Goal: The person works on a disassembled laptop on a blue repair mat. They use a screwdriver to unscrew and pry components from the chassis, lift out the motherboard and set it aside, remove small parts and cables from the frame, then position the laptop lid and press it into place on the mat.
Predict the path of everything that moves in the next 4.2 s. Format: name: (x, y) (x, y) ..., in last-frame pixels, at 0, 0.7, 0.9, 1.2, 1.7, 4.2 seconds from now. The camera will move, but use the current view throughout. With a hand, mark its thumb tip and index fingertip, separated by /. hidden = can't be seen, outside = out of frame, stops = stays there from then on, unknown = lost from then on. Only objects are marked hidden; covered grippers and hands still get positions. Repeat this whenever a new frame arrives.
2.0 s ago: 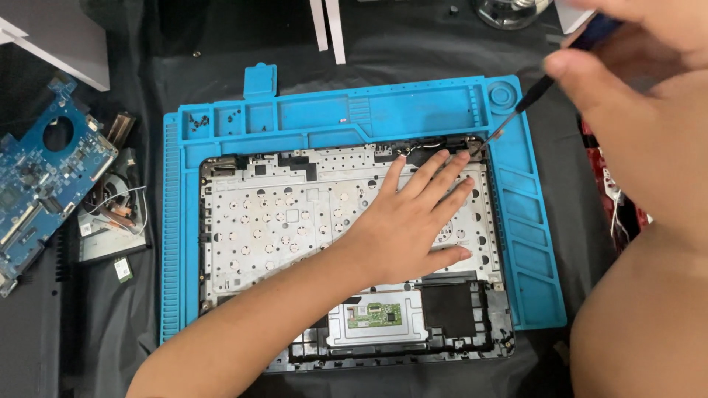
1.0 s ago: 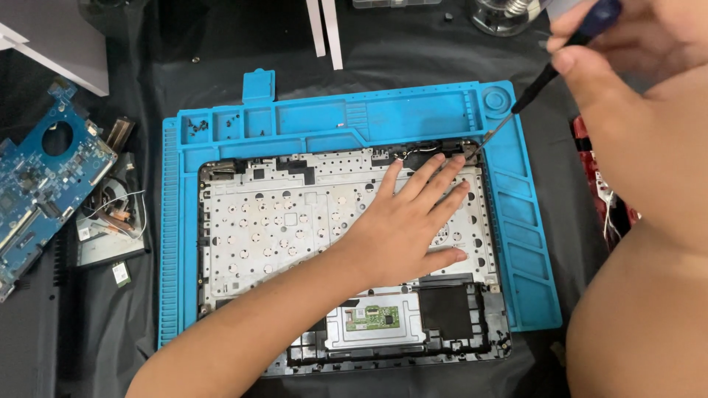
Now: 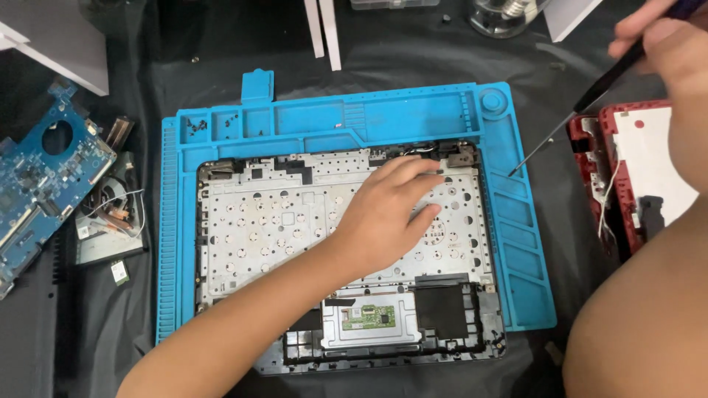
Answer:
screwdriver with black and dark blue handle: (606, 82) (592, 73) (597, 73) (595, 75) (590, 75) (389, 157)
left hand: (437, 206)/(438, 180) (451, 157)/(455, 154) (450, 157)/(459, 150) (456, 158)/(457, 148) (451, 153)/(455, 150) (243, 233)/(196, 196)
right hand: (670, 34)/(633, 48) (653, 10)/(623, 32) (646, 19)/(614, 49) (642, 18)/(609, 37) (638, 10)/(603, 38) (421, 141)/(417, 139)

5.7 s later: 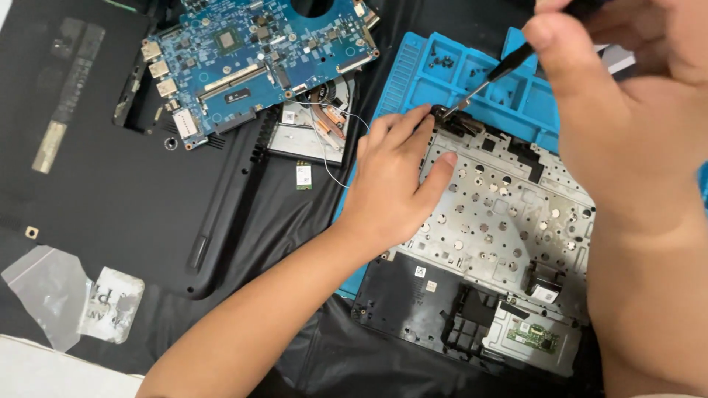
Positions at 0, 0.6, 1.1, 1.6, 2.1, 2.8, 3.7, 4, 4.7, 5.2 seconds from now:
screwdriver with black and dark blue handle: (512, 61) (511, 55) (509, 66) (534, 52) (545, 51) (530, 63) (536, 49) (530, 69) (546, 48) (535, 49)
right hand: (559, 67)/(574, 32) (550, 12)/(532, 22) (586, 36)/(566, 49) (574, 39)/(578, 25) (531, 56)/outside (554, 53)/outside (559, 61)/(604, 8) (548, 36)/outside (531, 42)/outside (549, 30)/outside

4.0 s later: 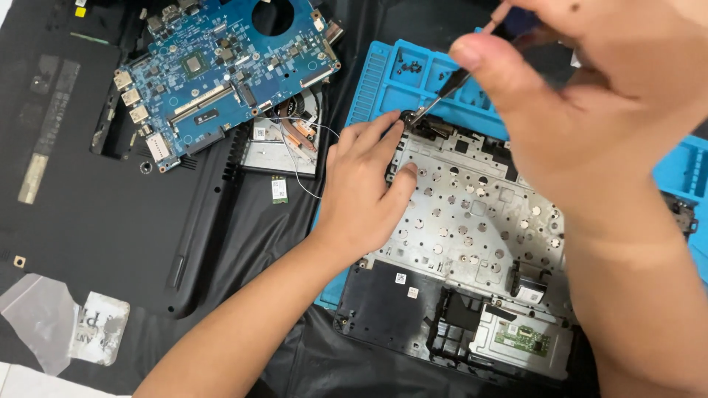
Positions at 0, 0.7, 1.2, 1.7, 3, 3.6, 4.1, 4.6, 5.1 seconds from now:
screwdriver with black and dark blue handle: (459, 76) (468, 55) (463, 56) (469, 55) (460, 70) (471, 67) (467, 62) hidden hidden
right hand: (471, 44)/(508, 0) (454, 50)/outside (470, 38)/outside (467, 73)/(504, 13) (467, 65)/(485, 15) (458, 68)/(484, 10) (468, 35)/outside unknown

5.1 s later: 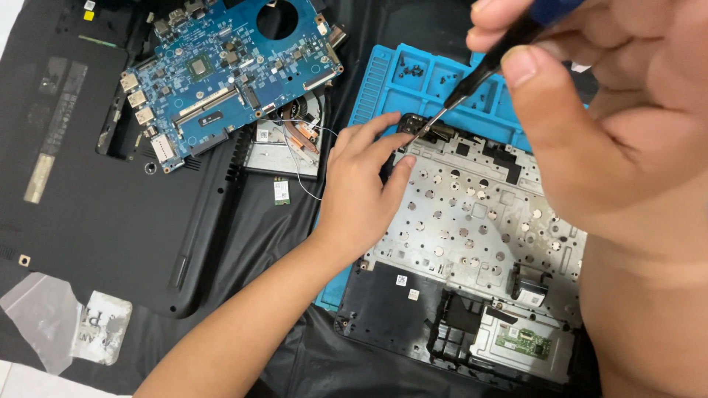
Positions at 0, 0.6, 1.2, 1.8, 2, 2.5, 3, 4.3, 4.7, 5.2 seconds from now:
screwdriver with black and dark blue handle: hidden (524, 53) outside outside outside (669, 49) (553, 83) (526, 95) (534, 91) (538, 82)
left hand: (411, 161)/(409, 135) (417, 160)/(415, 145) (475, 185)/(478, 171) (487, 97)/(499, 82) (472, 89)/(484, 75) (417, 169)/(427, 128) (418, 163)/(429, 125) (419, 164)/(433, 132) stops

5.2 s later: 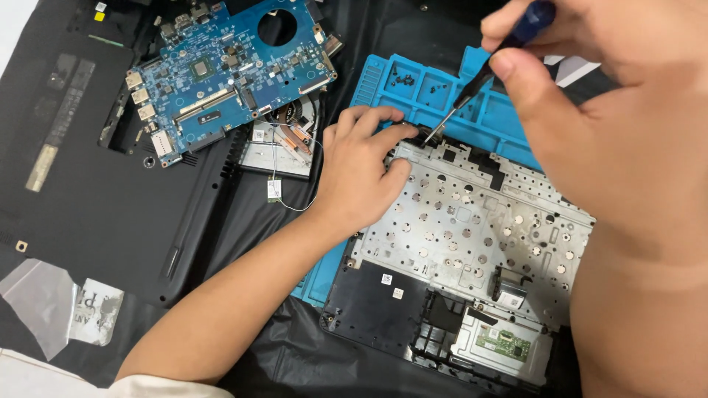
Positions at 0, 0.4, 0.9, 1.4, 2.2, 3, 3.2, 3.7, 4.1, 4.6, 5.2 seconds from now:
screwdriver with black and dark blue handle: (480, 80) (485, 69) (473, 83) (470, 77) (469, 85) (474, 85) (470, 91) (488, 94) (567, 112) (609, 122) (628, 144)
left hand: (397, 163)/(411, 135) (399, 163)/(415, 141) (400, 163)/(414, 144) (400, 164)/(413, 143) (399, 165)/(412, 147) (399, 167)/(411, 148) (399, 167)/(411, 147) (411, 173)/(411, 157) (423, 170)/(425, 161) (461, 124)/(457, 122) (384, 154)/(389, 128)
right hand: (496, 72)/(508, 14) (508, 73)/(526, 17) (483, 60)/(501, 5) (484, 51)/outside (475, 66)/outside (512, 70)/(508, 7) (498, 66)/(491, 6) (539, 79)/(544, 36) (582, 65)/(589, 30) (615, 68)/(643, 68) (648, 97)/(665, 101)

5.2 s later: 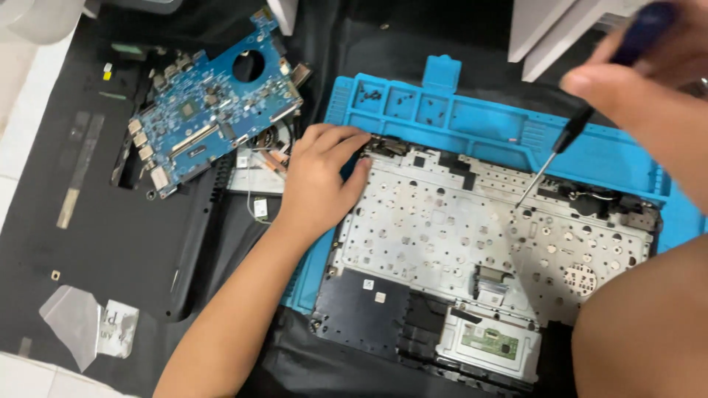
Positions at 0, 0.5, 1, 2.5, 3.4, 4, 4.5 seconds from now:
screwdriver with black and dark blue handle: (577, 124) (634, 200) (707, 298) (683, 353) (675, 358) (678, 366) (676, 360)
left hand: (365, 162)/(365, 139) (370, 160)/(371, 138) (391, 161)/(392, 139) (514, 389)/(524, 352) stops

